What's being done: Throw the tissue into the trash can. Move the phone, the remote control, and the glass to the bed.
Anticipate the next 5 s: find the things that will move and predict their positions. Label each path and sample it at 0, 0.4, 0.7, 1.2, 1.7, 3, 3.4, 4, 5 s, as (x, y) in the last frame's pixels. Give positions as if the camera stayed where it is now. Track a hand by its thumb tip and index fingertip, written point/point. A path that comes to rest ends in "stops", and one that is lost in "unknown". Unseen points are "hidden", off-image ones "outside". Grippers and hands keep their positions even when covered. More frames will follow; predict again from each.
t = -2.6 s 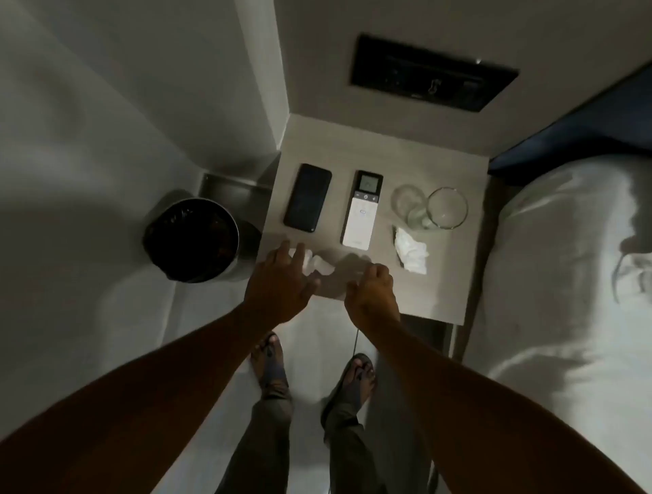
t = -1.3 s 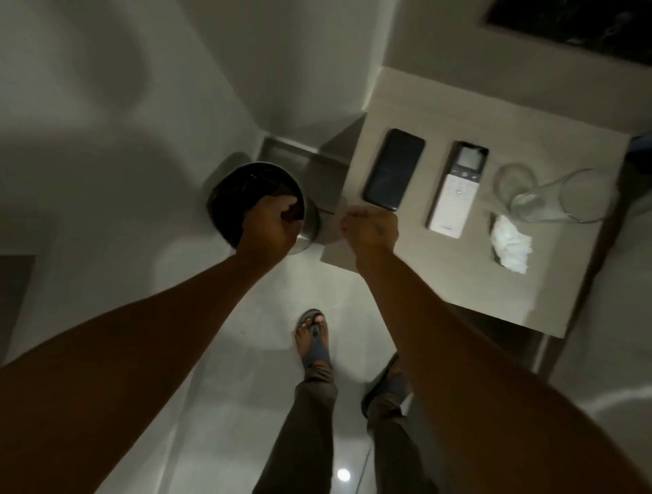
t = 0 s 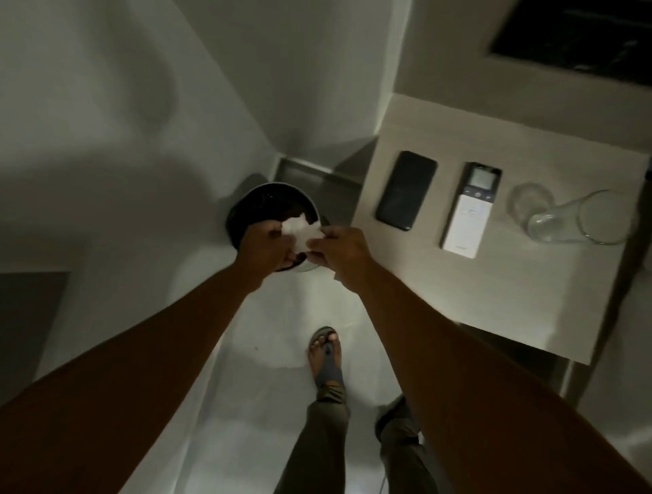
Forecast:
crumpled white tissue: (302, 232) (276, 234) (276, 234) (276, 234) (276, 234) (276, 234) (276, 234) hidden hidden
black phone: (406, 190) (406, 190) (406, 190) (395, 205) (626, 325) hidden hidden outside outside
white and black remote control: (472, 210) (472, 210) (472, 210) (472, 210) (472, 210) (472, 210) (468, 221) outside outside
left hand: (289, 244)/(291, 237) (264, 241)/(260, 230) (342, 203)/(343, 193) (380, 211)/(375, 204) (620, 348)/(610, 320) (439, 220)/(435, 207) (447, 241)/(442, 222) outside outside
right hand: (308, 247)/(314, 236) (297, 245)/(305, 232) (405, 209)/(413, 201) (405, 210)/(410, 213) outside (480, 238)/(477, 227) (477, 238)/(472, 226) outside outside

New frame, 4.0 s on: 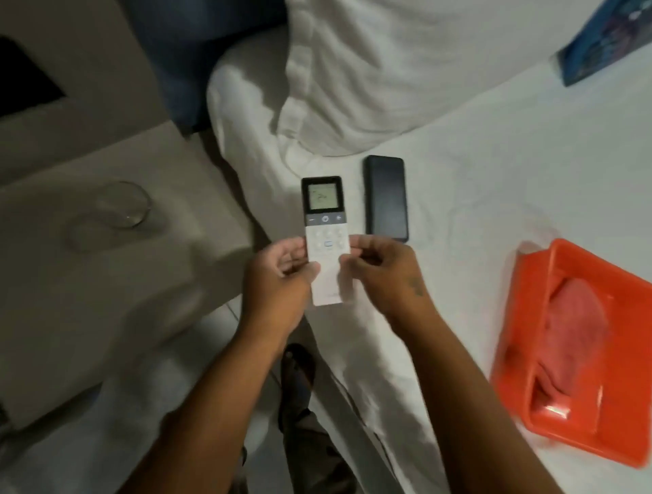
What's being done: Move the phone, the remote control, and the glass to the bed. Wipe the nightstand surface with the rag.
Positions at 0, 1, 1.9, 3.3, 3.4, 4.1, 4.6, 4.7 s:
white and black remote control: (327, 240) (450, 224) (450, 224) (450, 224) (450, 224) (450, 224) (450, 224) hidden
clear drinking glass: (122, 209) (122, 209) (156, 216) hidden hidden (448, 312) stops
coral red rag: (570, 341) (570, 341) (570, 341) (570, 341) (581, 340) (628, 294) (208, 232) (205, 240)
left hand: (315, 268)/(309, 241) (285, 282)/(287, 273) (171, 249)/(151, 208) (583, 318)/(591, 293) (596, 318)/(604, 299) (618, 260)/(627, 244) (183, 217)/(177, 200) (184, 223)/(176, 203)
right hand: (348, 261)/(339, 246) (321, 223)/(321, 207) (168, 247)/(187, 203) (581, 357)/(593, 365) (565, 357)/(588, 378) (579, 316)/(587, 310) (222, 261)/(229, 256) (218, 263)/(228, 257)

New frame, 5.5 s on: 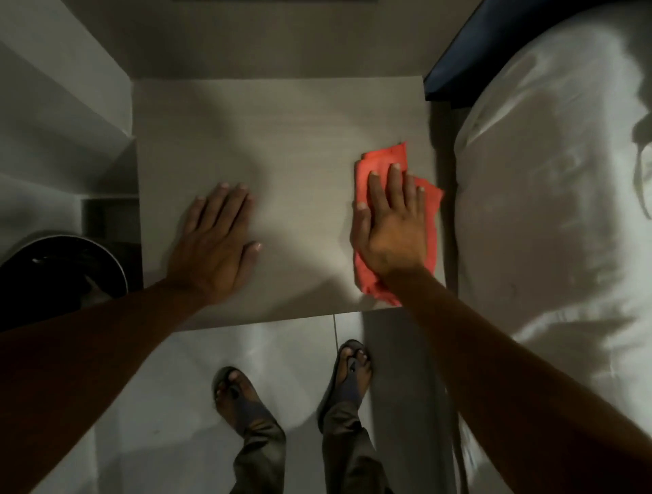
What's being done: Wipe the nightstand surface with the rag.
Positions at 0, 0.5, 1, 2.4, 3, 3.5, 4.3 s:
coral red rag: (395, 222) (396, 189) (391, 250) (225, 141) (214, 180) (292, 256) (350, 264)
left hand: (255, 245)/(246, 201) (251, 240)/(243, 197) (251, 238)/(241, 193) (237, 137)/(224, 101) (231, 180)/(217, 145) (319, 254)/(303, 215) (567, 267)/(559, 225)
right hand: (352, 207)/(365, 178) (374, 165)/(390, 139) (363, 226)/(371, 192) (338, 144)/(344, 109) (338, 142)/(345, 108) (340, 143)/(345, 110) outside

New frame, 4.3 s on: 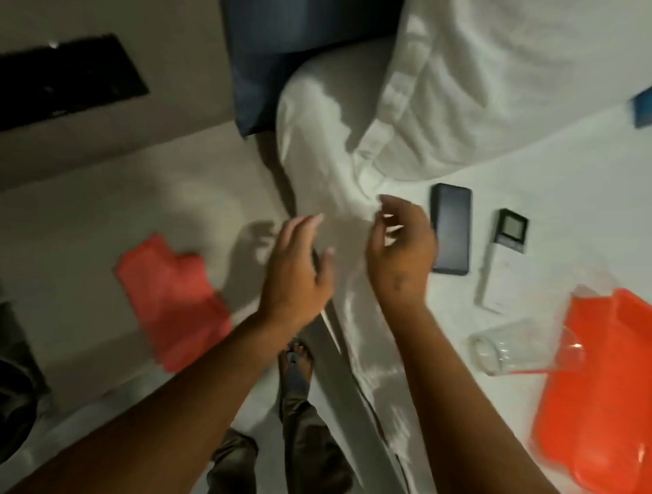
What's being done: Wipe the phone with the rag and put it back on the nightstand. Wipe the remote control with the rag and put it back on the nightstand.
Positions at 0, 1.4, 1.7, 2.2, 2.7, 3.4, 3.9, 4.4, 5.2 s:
black phone: (451, 229) (81, 337) (107, 342) (111, 301) (149, 303) (71, 262) (79, 266) stops
white and black remote control: (504, 261) (504, 261) (504, 261) (504, 261) (504, 261) (504, 261) (504, 261) (504, 261) (343, 237)
coral red rag: (173, 303) (152, 309) (67, 330) (80, 305) (149, 289) (182, 295) (178, 296) (206, 288) (206, 288)
left hand: (328, 250)/(321, 221) (95, 338)/(108, 317) (103, 309)/(129, 296) (113, 277)/(131, 279) (145, 309)/(146, 290) (54, 276)/(60, 274) (61, 274)/(37, 278) (427, 260)/(425, 236) (328, 267)/(337, 240)
right hand: (386, 217)/(382, 198) (154, 307)/(161, 272) (97, 311)/(92, 294) (102, 284)/(109, 254) (144, 252)/(146, 233) (185, 256)/(178, 243) (176, 262)/(176, 247) (466, 238)/(483, 223) (334, 243)/(342, 237)

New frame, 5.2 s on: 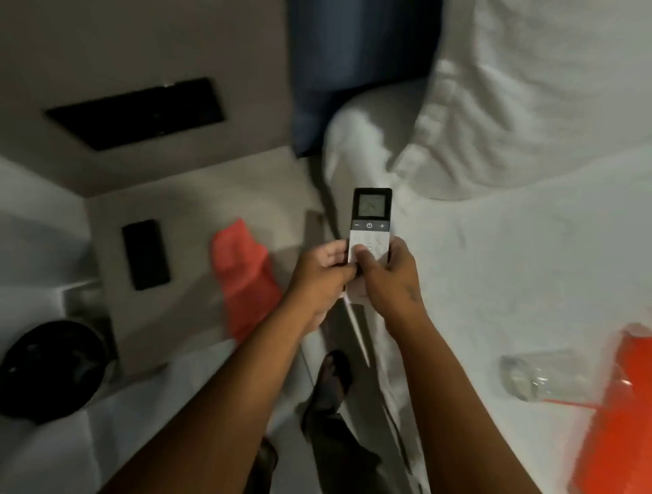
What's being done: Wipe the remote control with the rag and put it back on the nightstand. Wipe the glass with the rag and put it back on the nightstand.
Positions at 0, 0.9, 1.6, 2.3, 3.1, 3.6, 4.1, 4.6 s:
white and black remote control: (369, 242) (191, 284) (221, 267) (208, 241) stops
clear drinking glass: (560, 377) (560, 377) (560, 377) (560, 377) (560, 377) (560, 377) (551, 341) (201, 259)
coral red rag: (246, 279) (211, 296) (229, 242) (263, 283) (264, 268) stops
left hand: (355, 271)/(365, 248) (194, 295)/(194, 291) (217, 284)/(222, 272) (202, 258)/(197, 252) (228, 243)/(211, 232) (529, 331)/(530, 306) (518, 357)/(514, 313) (231, 277)/(216, 256)
right hand: (361, 249)/(369, 245) (196, 294)/(188, 269) (224, 223)/(194, 234) (250, 258)/(252, 242) (274, 249)/(293, 218) (572, 339)/(628, 342) (527, 310)/(571, 319) (246, 254)/(262, 233)

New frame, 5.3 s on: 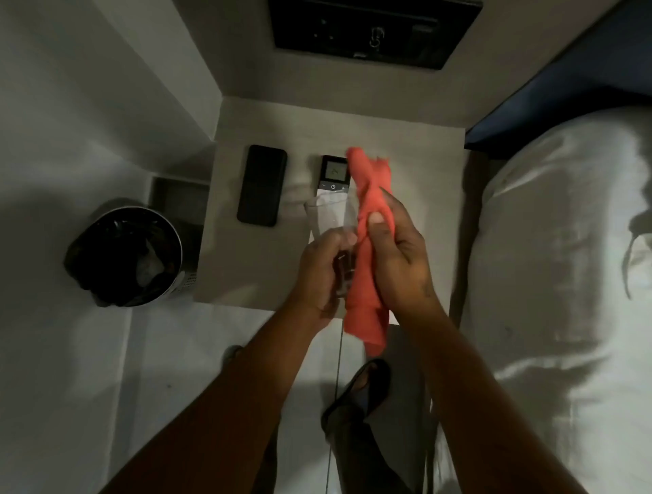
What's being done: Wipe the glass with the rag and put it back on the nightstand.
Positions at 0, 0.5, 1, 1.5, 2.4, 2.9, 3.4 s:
clear drinking glass: (333, 239) (393, 220) (397, 242) (415, 188) stops
coral red rag: (369, 250) (414, 308) (421, 291) (412, 324) (408, 274) (497, 297) outside
left hand: (355, 235)/(366, 245) (414, 254)/(393, 224) (417, 268)/(400, 255) (436, 221)/(412, 183) (410, 235)/(391, 219) (476, 324)/(489, 300) outside
right hand: (365, 213)/(358, 183) (405, 266)/(382, 266) (443, 241)/(422, 238) (435, 284)/(440, 262) (419, 239)/(413, 260) (532, 282)/(536, 274) outside

